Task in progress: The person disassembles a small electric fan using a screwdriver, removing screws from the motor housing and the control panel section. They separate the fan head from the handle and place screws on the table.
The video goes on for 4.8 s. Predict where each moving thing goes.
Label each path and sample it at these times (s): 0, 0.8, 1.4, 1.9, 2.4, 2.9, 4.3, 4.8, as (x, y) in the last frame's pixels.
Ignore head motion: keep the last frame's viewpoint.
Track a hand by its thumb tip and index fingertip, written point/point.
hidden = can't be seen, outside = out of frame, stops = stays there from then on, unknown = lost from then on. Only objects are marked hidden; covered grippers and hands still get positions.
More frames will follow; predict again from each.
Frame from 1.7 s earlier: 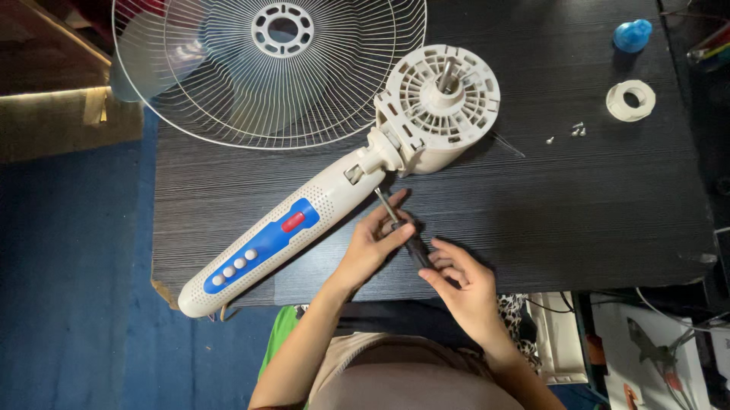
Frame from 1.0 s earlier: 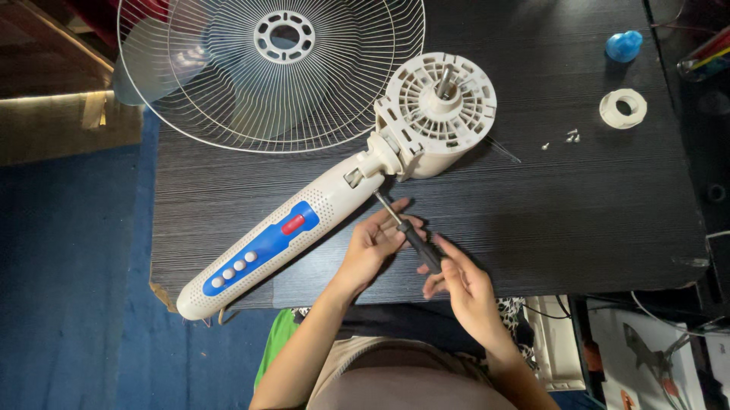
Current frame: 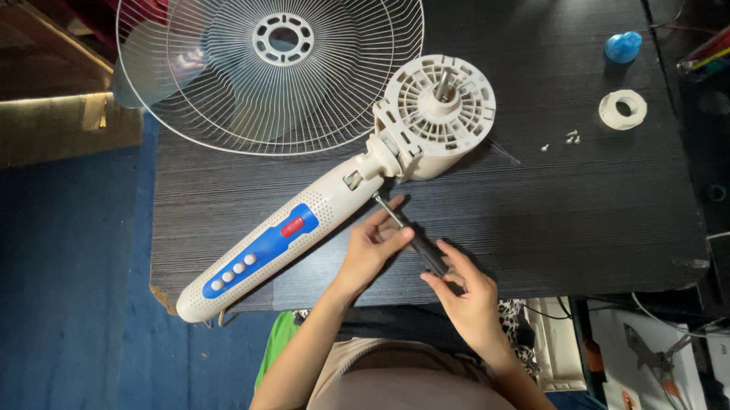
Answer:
black-handled screwdriver: (415, 240) (419, 243) (415, 238) (418, 234) (420, 240) (447, 224) hidden hidden
white fan handle with blue control panel: (278, 243) (278, 243) (278, 243) (278, 243) (278, 243) (278, 243) (296, 225) (300, 222)
left hand: (408, 232)/(401, 197) (411, 235)/(397, 190) (407, 236)/(397, 193) (410, 234)/(402, 194) (412, 234)/(405, 197) (377, 235)/(378, 218) (362, 179)/(355, 163) (366, 178)/(361, 161)
right hand: (429, 277)/(440, 243) (433, 279)/(440, 254) (438, 275)/(432, 248) (439, 273)/(442, 242) (437, 275)/(446, 241) (462, 247)/(470, 231) (380, 197)/(385, 191) (387, 194)/(388, 189)

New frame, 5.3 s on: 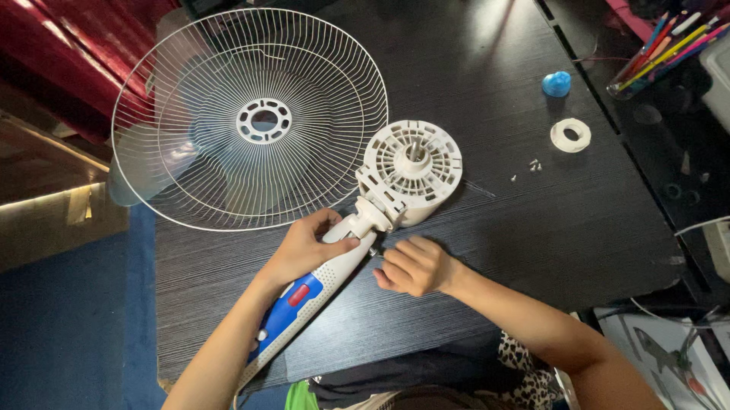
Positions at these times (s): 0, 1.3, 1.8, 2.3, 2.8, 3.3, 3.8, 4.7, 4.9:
right hand: (376, 266)/(392, 263) (373, 271)/(378, 264) (376, 268)/(383, 259) (380, 252)/(374, 271) (374, 265)/(380, 261) (381, 262)/(386, 255) (379, 254)/(377, 267) (377, 260)/(385, 255) (372, 261)/(387, 252)

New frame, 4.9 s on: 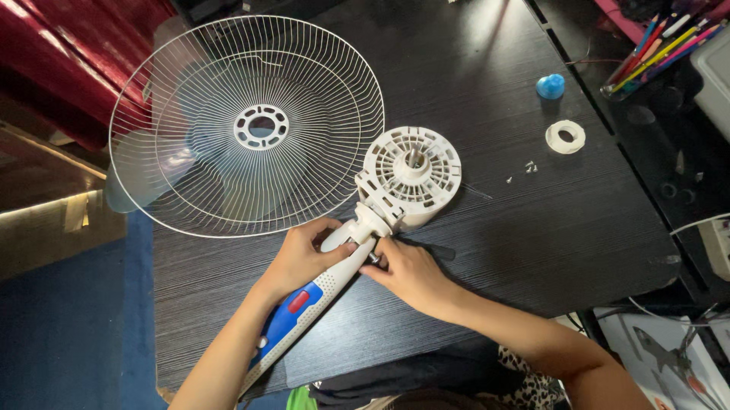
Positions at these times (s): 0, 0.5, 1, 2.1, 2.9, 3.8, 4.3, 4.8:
black-handled screwdriver: (422, 247) (422, 247) (422, 247) (404, 302) (418, 291) (350, 280) (383, 323) (364, 330)
white fan handle with blue control panel: (297, 307) (297, 307) (298, 305) (295, 317) (297, 312) (270, 339) (258, 371) (270, 383)
long silver bolt: (373, 257) hidden hidden (522, 189) stops
left hand: (353, 248)/(346, 233) (354, 246)/(345, 232) (352, 243)/(342, 228) (360, 269)/(338, 229) (355, 263)/(342, 234) (333, 302)/(319, 245) (348, 301)/(316, 272) (337, 298)/(307, 271)
right hand: (368, 266)/(382, 257) (371, 263)/(375, 267) (422, 257)/(422, 256) (421, 301)/(423, 282) (432, 292)/(436, 275) (372, 236)/(377, 223) (410, 270)/(412, 254) (395, 294)/(404, 279)

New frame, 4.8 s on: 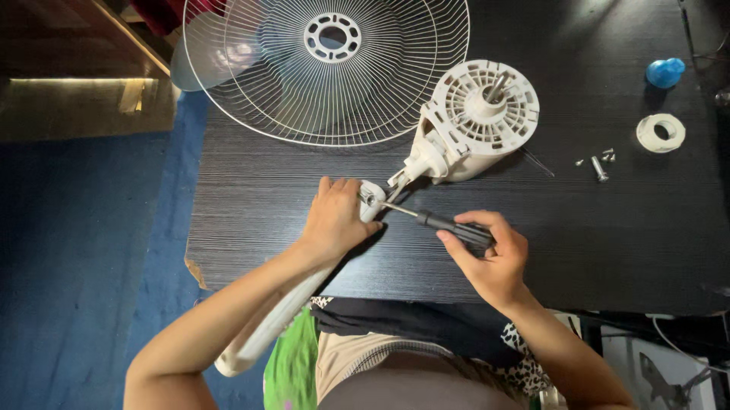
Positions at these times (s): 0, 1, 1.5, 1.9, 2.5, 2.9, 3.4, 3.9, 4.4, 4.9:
black-handled screwdriver: (440, 223) (419, 246) (443, 237) (608, 181) (482, 200) (490, 189) (498, 177) (507, 166) (461, 163) (472, 154)
white fan handle with blue control panel: (299, 282) (321, 274) (326, 275) (330, 282) (342, 270) (366, 268) (383, 263) (379, 261) (397, 254) (397, 259)
white fan motor housing: (479, 122) (479, 122) (479, 122) (479, 122) (496, 122) (506, 78) (516, 59) (530, 56) stops
small metal nut: hidden hidden (427, 208) (590, 187) (607, 166) stops
left hand: (380, 227)/(358, 194) (393, 226)/(391, 190) (402, 225)/(400, 187) (392, 228)/(391, 191) (349, 293)/(332, 218) (378, 292)/(370, 244) (388, 266)/(390, 252) (384, 250)/(389, 241) (393, 255)/(409, 239) (395, 257)/(410, 243)
right hand: (443, 234)/(458, 222) (418, 208)/(406, 214) (434, 209)/(431, 204) (593, 183)/(604, 187) (464, 187)/(485, 149) (501, 141)/(502, 96) (505, 128)/(505, 81) (493, 152)/(505, 129) (445, 150)/(435, 147) (468, 163)/(458, 157)

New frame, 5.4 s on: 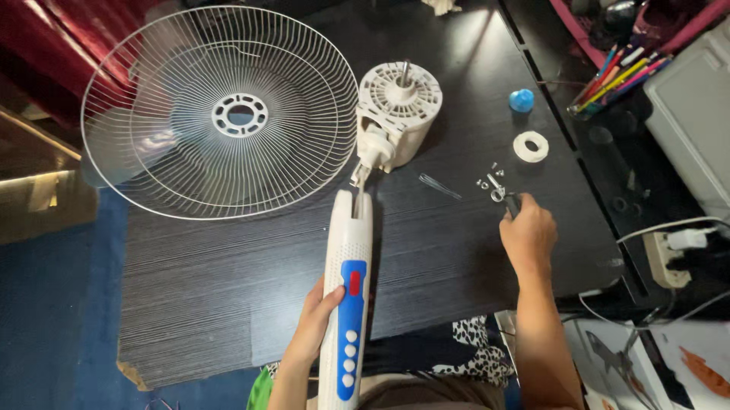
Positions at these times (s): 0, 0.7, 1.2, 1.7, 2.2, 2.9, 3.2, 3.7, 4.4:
black-handled screwdriver: (512, 205) (473, 249) (430, 271) (413, 276) (423, 275) (440, 274) (447, 240) (415, 227) (417, 227)
white fan handle with blue control panel: (347, 302) (385, 296) (382, 296) (388, 298) (385, 296) (385, 289) (388, 294) stops
left hand: (341, 288)/(350, 272) (381, 286)/(357, 253) (382, 288)/(357, 254) (391, 303)/(382, 273) (390, 302)/(370, 254) (394, 295)/(357, 238) (400, 305)/(358, 248) (399, 307)/(362, 251) (391, 305)/(357, 252)
right hand: (509, 211)/(517, 199) (471, 244)/(474, 229) (414, 271)/(416, 262) (384, 285)/(395, 240) (399, 265)/(405, 231) (517, 287)/(492, 297) (532, 254)/(501, 263) (442, 241)/(445, 256) (395, 252)/(423, 212)

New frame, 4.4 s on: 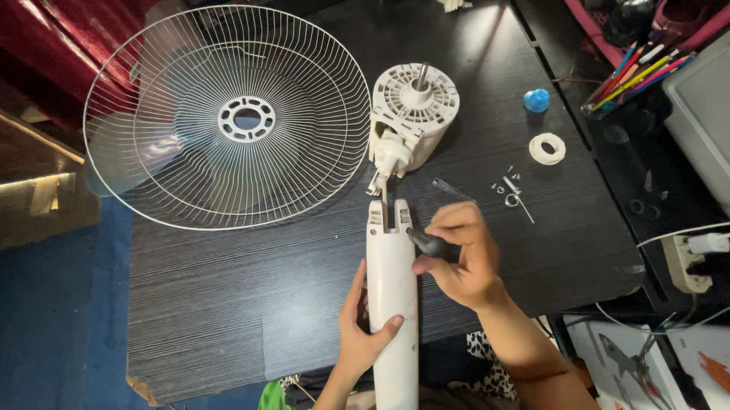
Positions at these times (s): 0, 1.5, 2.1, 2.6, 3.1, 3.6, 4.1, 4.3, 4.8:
black-handled screwdriver: (431, 245) (442, 246) (450, 242) (448, 234) (440, 245) (451, 241) (464, 245) (435, 246) (410, 250)
right hand: (408, 270)/(437, 229) (453, 262)/(466, 239) (456, 252)/(473, 234) (460, 248)/(471, 232) (441, 266)/(458, 248) (469, 254)/(470, 240) (486, 256)/(499, 243) (456, 259)/(465, 246) (396, 263)/(398, 254)

